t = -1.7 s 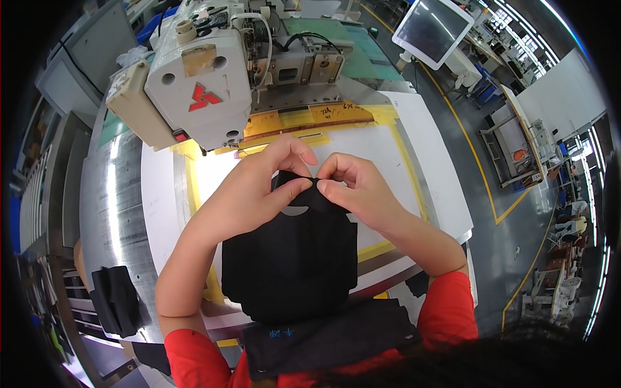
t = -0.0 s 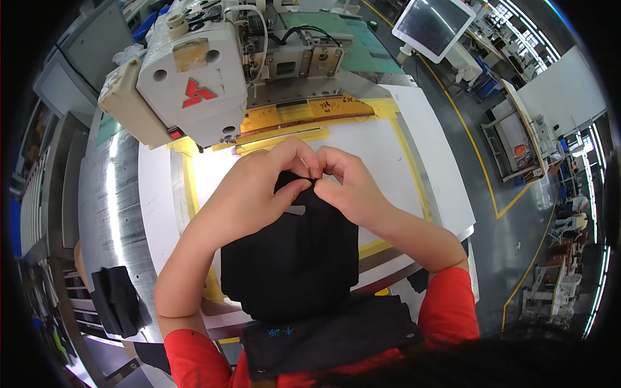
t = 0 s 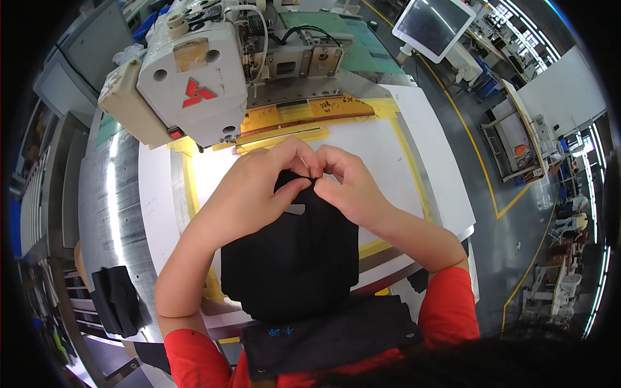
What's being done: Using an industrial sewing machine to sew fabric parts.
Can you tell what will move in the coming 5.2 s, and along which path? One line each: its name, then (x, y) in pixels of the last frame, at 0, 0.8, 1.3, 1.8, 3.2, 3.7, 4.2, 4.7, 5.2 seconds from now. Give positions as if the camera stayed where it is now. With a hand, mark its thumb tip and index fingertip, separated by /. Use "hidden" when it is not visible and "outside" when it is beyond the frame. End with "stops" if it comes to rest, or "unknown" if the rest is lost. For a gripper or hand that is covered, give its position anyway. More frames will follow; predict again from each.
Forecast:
black fabric panel with slit: (296, 238) (361, 160) (317, 154) (312, 169) (366, 178) (350, 179) stops
left hand: (299, 187)/(309, 168) (320, 196)/(299, 179) (272, 145)/(269, 133) (275, 156)/(273, 142) (337, 203)/(335, 175) (329, 200)/(320, 190) (329, 197)/(330, 192) (330, 202)/(334, 196) (325, 198)/(331, 192)
right hand: (312, 183)/(314, 178) (420, 122)/(411, 123) (387, 164)/(380, 146) (371, 175)/(358, 159) (342, 176)/(333, 173) (344, 194)/(342, 183) (341, 200)/(341, 183) (342, 199)/(321, 199) (346, 194)/(330, 181)

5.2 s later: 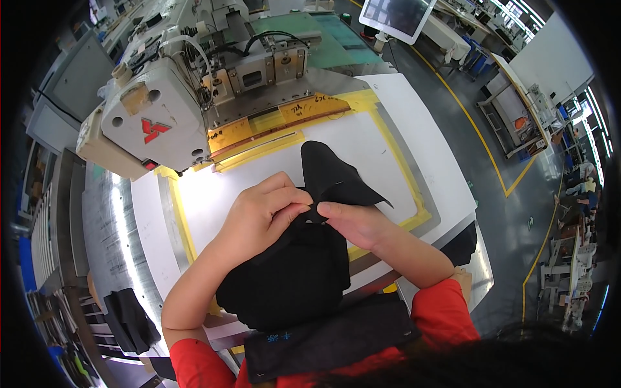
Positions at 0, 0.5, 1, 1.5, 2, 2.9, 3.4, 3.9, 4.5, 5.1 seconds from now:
black fabric panel with slit: (330, 184) (329, 188) (329, 188) (332, 183) (320, 186) (314, 189) (329, 182) (294, 174) (303, 193) (301, 192)
left hand: (300, 208)/(305, 201) (304, 213)/(309, 206) (302, 213)/(307, 206) (303, 211)/(306, 202) (321, 214)/(325, 208) (317, 209)/(318, 205) (279, 180)/(291, 175) (271, 188)/(280, 174) (308, 213)/(317, 210) (303, 220)/(311, 214)
right hand: (323, 201)/(307, 189) (317, 211)/(300, 209) (321, 209)/(302, 200) (318, 205)/(314, 194) (336, 189)/(335, 174) (324, 196)/(316, 188) (320, 212)/(313, 187) (318, 205)/(307, 193) (320, 201)/(317, 197) (316, 207)/(309, 199)

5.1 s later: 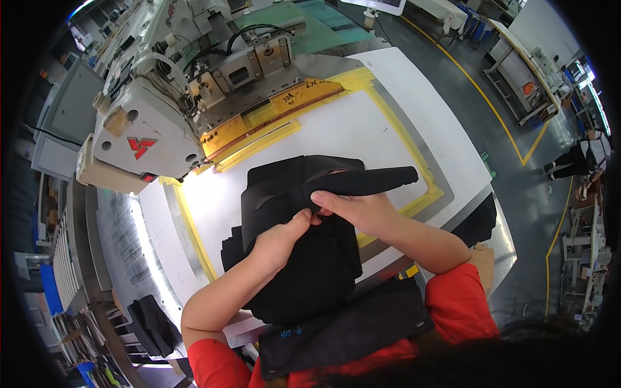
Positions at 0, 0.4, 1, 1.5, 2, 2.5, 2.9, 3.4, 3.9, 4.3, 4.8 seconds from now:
black fabric panel with slit: (301, 182) (298, 183) (298, 184) (299, 184) (296, 184) (298, 202) (308, 166) (216, 167) (171, 169) (171, 165) (180, 168)
left hand: (306, 210)/(316, 203) (310, 207)/(317, 201) (306, 205)/(322, 202) (307, 204)/(320, 212) (318, 211)/(324, 195) (255, 170)/(286, 160) (259, 175)/(250, 148) (141, 160)/(145, 143) (101, 174)/(105, 149) (101, 169)/(102, 145) (109, 167)/(110, 139)
right hand: (316, 196)/(309, 189) (314, 195)/(310, 187) (317, 188)/(315, 191) (315, 193)/(311, 191) (326, 165)/(321, 171) (371, 161)/(344, 151) (373, 108)/(360, 107) (297, 139)/(283, 130) (264, 127)/(241, 109) (268, 137)/(253, 115) (252, 164)/(248, 162)

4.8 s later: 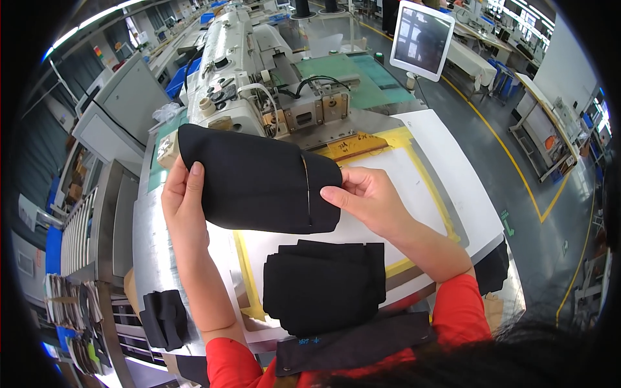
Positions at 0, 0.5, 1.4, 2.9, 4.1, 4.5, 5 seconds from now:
black fabric panel with slit: (262, 181) (268, 184) (334, 249) (327, 263) (325, 260) (323, 261) (309, 254)
left hand: (194, 161)/(196, 139) (198, 161)/(191, 138) (299, 207)/(303, 195) (307, 216)/(302, 211) (306, 214)/(302, 208) (310, 217)/(307, 211) (297, 205)/(296, 201)
right hand: (322, 192)/(316, 190) (328, 189)/(323, 188) (320, 216)/(317, 209) (317, 219)/(320, 218) (320, 214)/(319, 216) (316, 217)/(323, 216) (316, 215)/(310, 215)

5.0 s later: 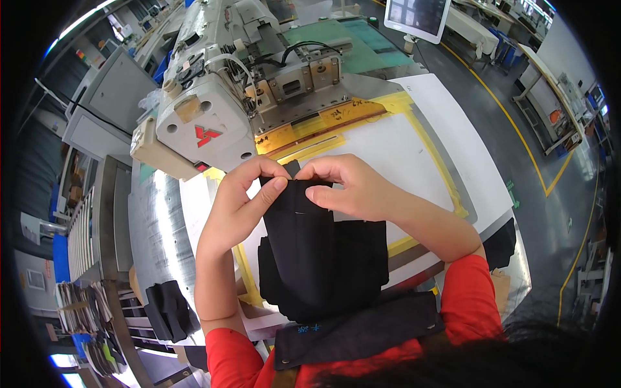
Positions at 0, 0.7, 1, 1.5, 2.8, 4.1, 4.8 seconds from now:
black fabric panel with slit: (301, 238) (329, 143) (326, 146) (301, 140) (287, 133) (255, 143) (242, 163)
left hand: (285, 184)/(283, 179) (339, 201)/(338, 171) (333, 206)/(326, 161) (263, 161)/(271, 138) (240, 172)/(248, 141) (202, 161)/(204, 136) (232, 210)/(228, 165)
right hand: (306, 193)/(300, 194) (356, 121)/(339, 93) (358, 121)/(348, 93) (355, 122)/(347, 130) (341, 129)/(340, 97) (333, 148)/(332, 135) (337, 142)/(322, 130)

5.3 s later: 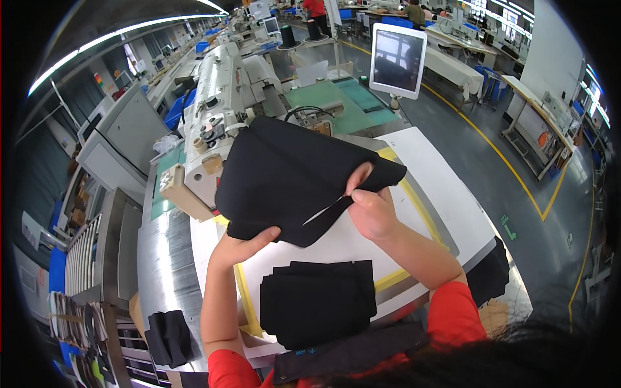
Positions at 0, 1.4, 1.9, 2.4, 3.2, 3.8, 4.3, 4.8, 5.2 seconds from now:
black fabric panel with slit: (289, 179) (366, 227) (523, 216) (473, 272) hidden hidden hidden hidden hidden
black fabric piece: hidden hidden hidden hidden (177, 333) (174, 338) (169, 331) (186, 324) (277, 283)
left hand: (275, 232)/(270, 211) (289, 222)/(308, 202) (326, 250)/(334, 235) (299, 284)/(310, 267) (160, 325)/(154, 325) (159, 324)/(154, 321) (148, 301)/(146, 301) (158, 283)/(153, 282) (261, 235)/(255, 234)
right hand: (352, 198)/(350, 191) (409, 215)/(401, 214) (533, 205)/(528, 207) (495, 262)/(490, 271) (296, 236)/(297, 234) (299, 243)/(300, 241) (298, 242)/(300, 240) (296, 249)/(286, 239) (280, 257)/(271, 257)

